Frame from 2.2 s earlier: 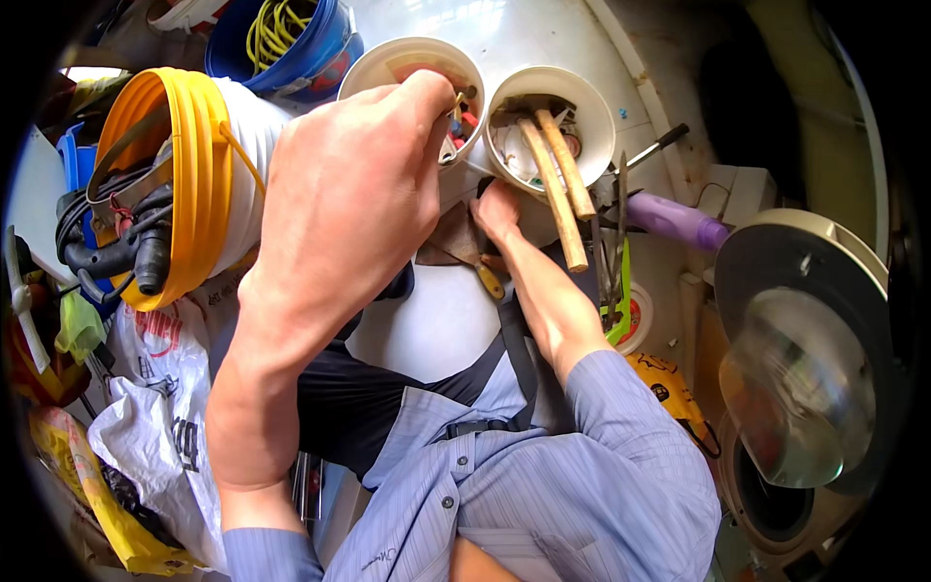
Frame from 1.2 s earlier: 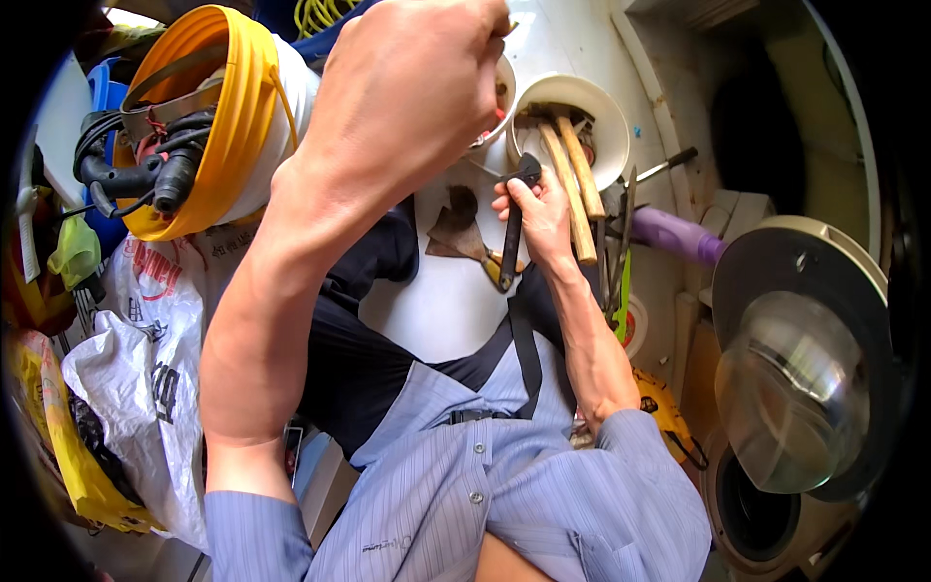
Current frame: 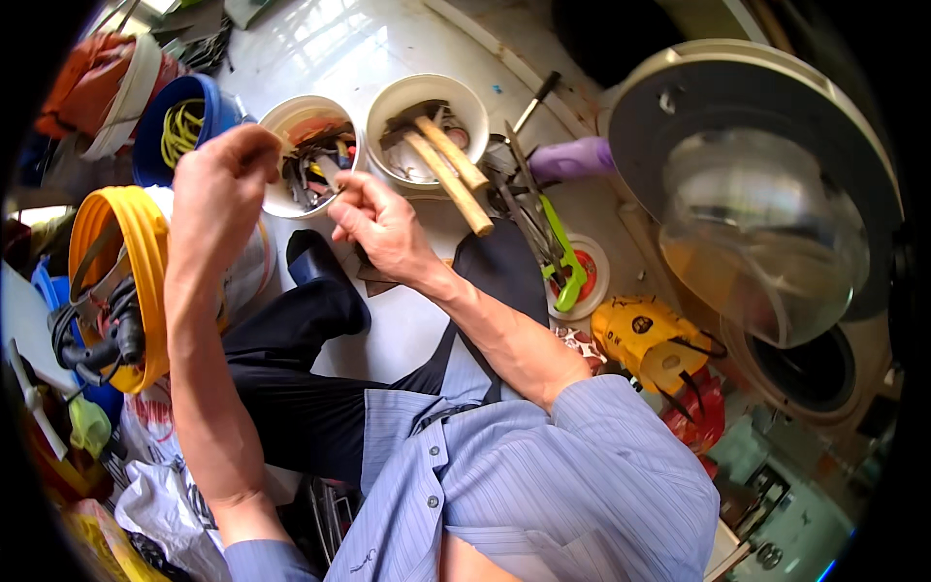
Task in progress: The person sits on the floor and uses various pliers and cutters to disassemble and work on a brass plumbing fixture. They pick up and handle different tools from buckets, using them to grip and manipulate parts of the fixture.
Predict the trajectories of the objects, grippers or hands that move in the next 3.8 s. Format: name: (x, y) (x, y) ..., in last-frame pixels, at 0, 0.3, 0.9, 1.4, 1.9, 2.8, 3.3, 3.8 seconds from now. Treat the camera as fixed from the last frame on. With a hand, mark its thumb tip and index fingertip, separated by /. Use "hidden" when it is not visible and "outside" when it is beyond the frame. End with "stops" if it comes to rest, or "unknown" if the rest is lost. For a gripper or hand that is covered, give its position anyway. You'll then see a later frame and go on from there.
small brass fitting: (369, 184) (387, 199) (394, 243) (430, 262) (465, 241) (442, 266) hidden hidden
left hand: (269, 155)/(278, 147) (379, 203)/(378, 200) (374, 245)/(374, 246) (398, 261)/(377, 256) (402, 277)/(386, 268) (407, 305)/(396, 290) (409, 303)/(401, 285) (414, 308)/(409, 287)
right hand: (337, 209)/(334, 189) (394, 209)/(395, 194) (399, 244)/(398, 242) (444, 262)/(447, 260) (471, 248)/(470, 243) (454, 260)/(447, 253) (579, 251)/(589, 238) (545, 220)/(551, 220)

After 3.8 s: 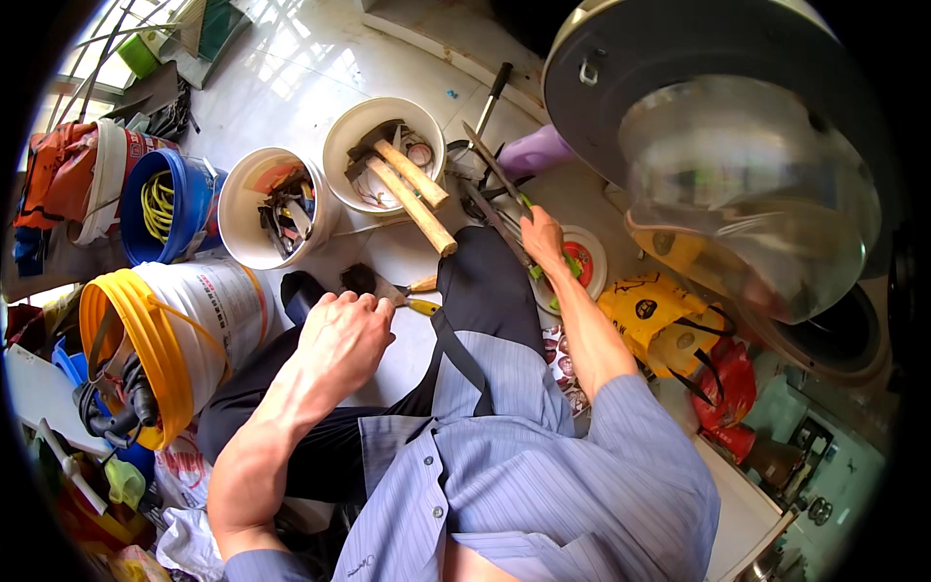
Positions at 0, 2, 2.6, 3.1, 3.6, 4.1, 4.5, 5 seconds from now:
long pointed metal file: (509, 186) (282, 255) (295, 250) (359, 263) (300, 250) (309, 254) (332, 261) (360, 215)
white bucket holding hammers: (383, 156) (381, 156) (397, 144) (388, 93) (407, 79) (380, 125) (369, 137) (369, 137)
left hand: (386, 339)/(377, 320) (254, 195)/(282, 205) (302, 211)/(330, 229) (395, 254)/(407, 285) (312, 217)/(331, 226) (322, 213)/(341, 225) (348, 219)/(365, 232) (374, 194)/(377, 205)
right hand: (522, 215)/(529, 213) (423, 168)/(433, 183) (453, 165)/(458, 171) (439, 118)/(444, 132) (456, 127)/(447, 141) (427, 154)/(428, 161) (443, 133)/(449, 135) (405, 263)/(397, 266)

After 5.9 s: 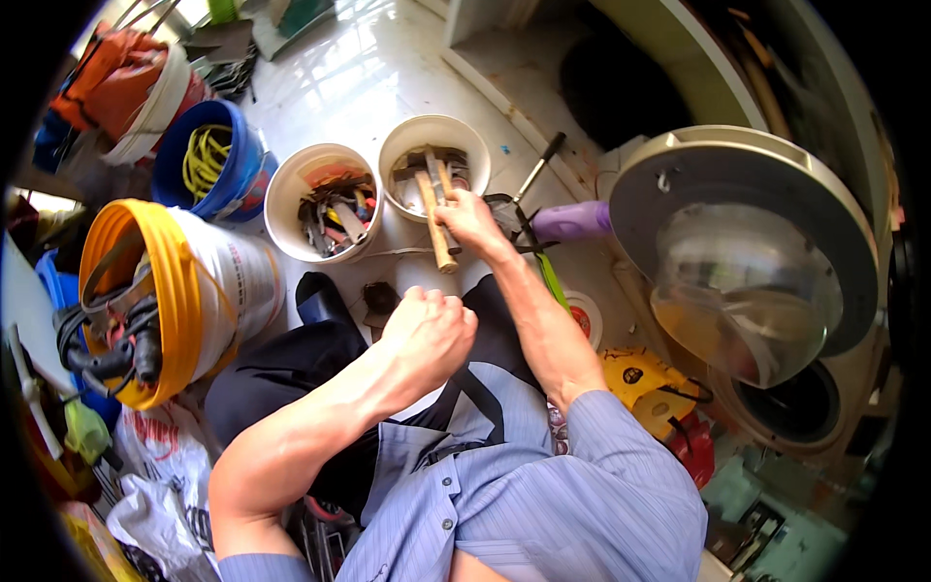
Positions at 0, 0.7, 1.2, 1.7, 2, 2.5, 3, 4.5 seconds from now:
long pointed metal file: (441, 196) (476, 203) stops
steel wrench with black grip: (538, 167) (541, 170) (547, 120) (439, 200) stops
green-handled hacksaw: (547, 271) (547, 271) (547, 271) (547, 271) (547, 271) (548, 269) (562, 264) (428, 215)
left hand: (451, 338)/(450, 327) (444, 367)/(449, 345) (440, 373)/(455, 339) (441, 381)/(453, 354) (438, 386)/(448, 356) (433, 374)/(441, 353) (440, 372)/(443, 354) (400, 218)/(407, 219)
right hand: (438, 211)/(444, 206) (521, 199)/(531, 201) (523, 148)/(533, 150) (421, 188)/(407, 173) (514, 233)/(507, 221) (518, 285)/(521, 285) (554, 288)/(551, 291) (465, 181)/(465, 198)

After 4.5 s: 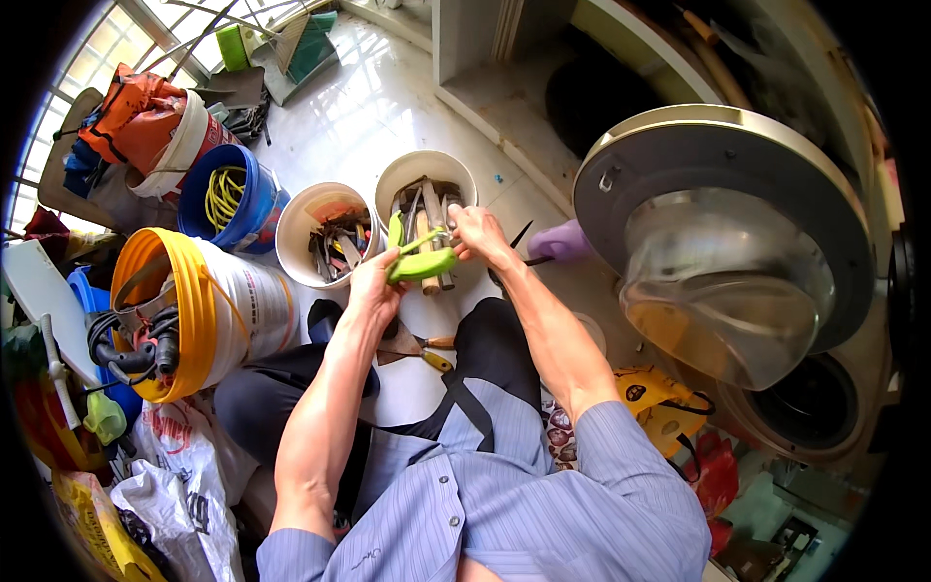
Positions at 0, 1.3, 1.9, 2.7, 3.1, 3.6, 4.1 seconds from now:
white bucket holding hammers: (425, 198) (425, 198) (425, 198) (425, 198) (425, 198) (428, 196) (443, 190)
green-handled hacksaw: (404, 240) (407, 267) stops
caulking gun with black handles: (518, 262) (509, 284) (399, 360) (430, 215) (415, 231) (485, 69) (485, 69)
left hand: (392, 246)/(400, 248) (407, 275)/(406, 268) (388, 374)/(395, 328) (447, 229)/(454, 199) (389, 249)/(415, 221) (373, 336)/(383, 305) (398, 345)/(410, 314)
right hand: (453, 210)/(456, 227) (551, 328)/(556, 305) (410, 389)/(430, 335) (486, 367)/(490, 353) (489, 335)/(488, 326) (461, 214)/(463, 229) (473, 230)/(475, 236)

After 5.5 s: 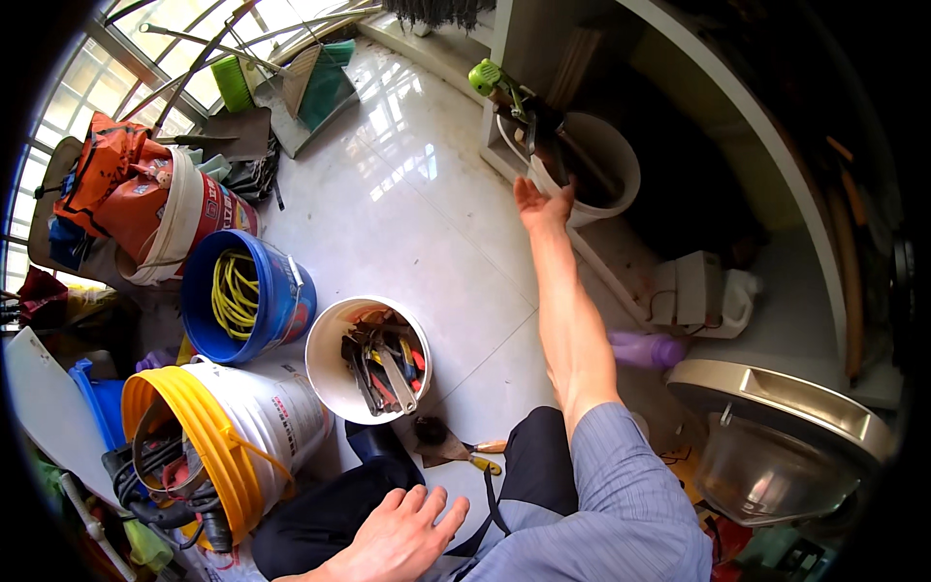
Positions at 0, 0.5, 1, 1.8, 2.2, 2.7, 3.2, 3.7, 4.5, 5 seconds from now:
round washing machine door: (778, 439) (778, 439) (778, 439) (778, 439) (778, 439) (807, 445) (758, 559) (746, 579) (774, 525) (801, 526)
yellow bag with black straps: (681, 469) (681, 469) (681, 469) (681, 469) (681, 469) (681, 469) (667, 492) (658, 494) stops
left hand: (451, 534)/(465, 502) (452, 533)/(464, 503) (445, 521)/(458, 489) (509, 523)/(520, 498) (553, 482)/(580, 442) (744, 364)/(744, 330) (651, 544)/(664, 524) outside (582, 518)/(610, 492) (568, 490)/(590, 466)
right hand: (569, 176)/(543, 175) (563, 198)/(556, 185) (556, 153)/(544, 141) (469, 394)/(466, 386) (597, 502)/(610, 483) (588, 539)/(590, 532) (627, 503)/(653, 488) (601, 544)/(622, 530) (742, 526)/(755, 525) (766, 463)/(782, 456)

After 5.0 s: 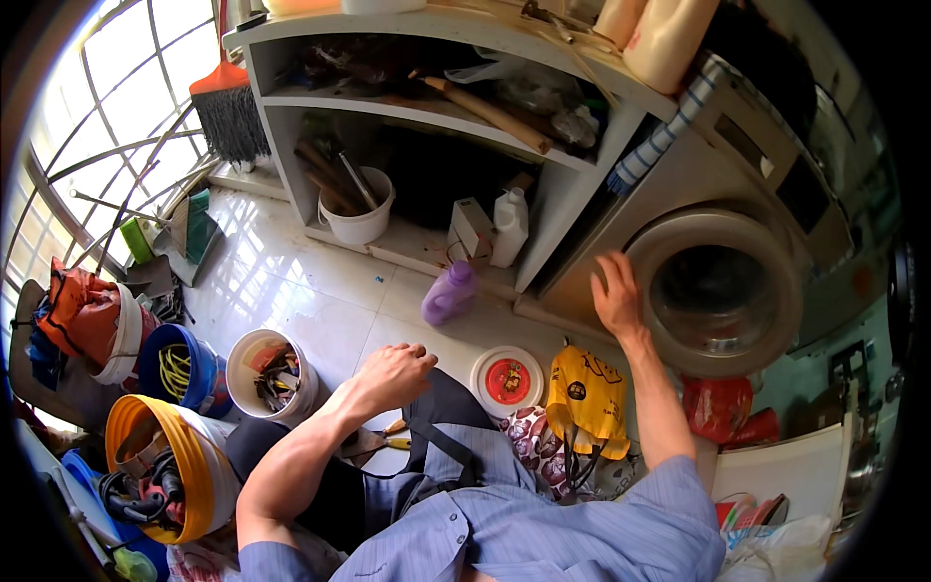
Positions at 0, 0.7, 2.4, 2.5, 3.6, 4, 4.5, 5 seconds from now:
thick wooden-handled tool: (484, 112) (484, 112) (484, 112) (484, 112) (465, 98) (454, 93) (449, 92) (443, 92)
small crumpled clear plastic bag: (577, 125) (567, 119) (563, 122) (560, 120) stops
left hand: (423, 386)/(429, 361) (413, 392)/(413, 371) (422, 407)/(422, 392) (424, 406)/(424, 392) (434, 407)/(434, 396) (433, 421)/(430, 406) (433, 423)/(430, 406) (430, 415)/(434, 401)
right hand: (597, 276)/(602, 258) (560, 127)/(572, 97) (575, 124)/(574, 117) (573, 128)/(572, 121) (433, 59)/(428, 49) (428, 45)/(433, 42) (424, 73)/(427, 66) (477, 87)/(477, 72)

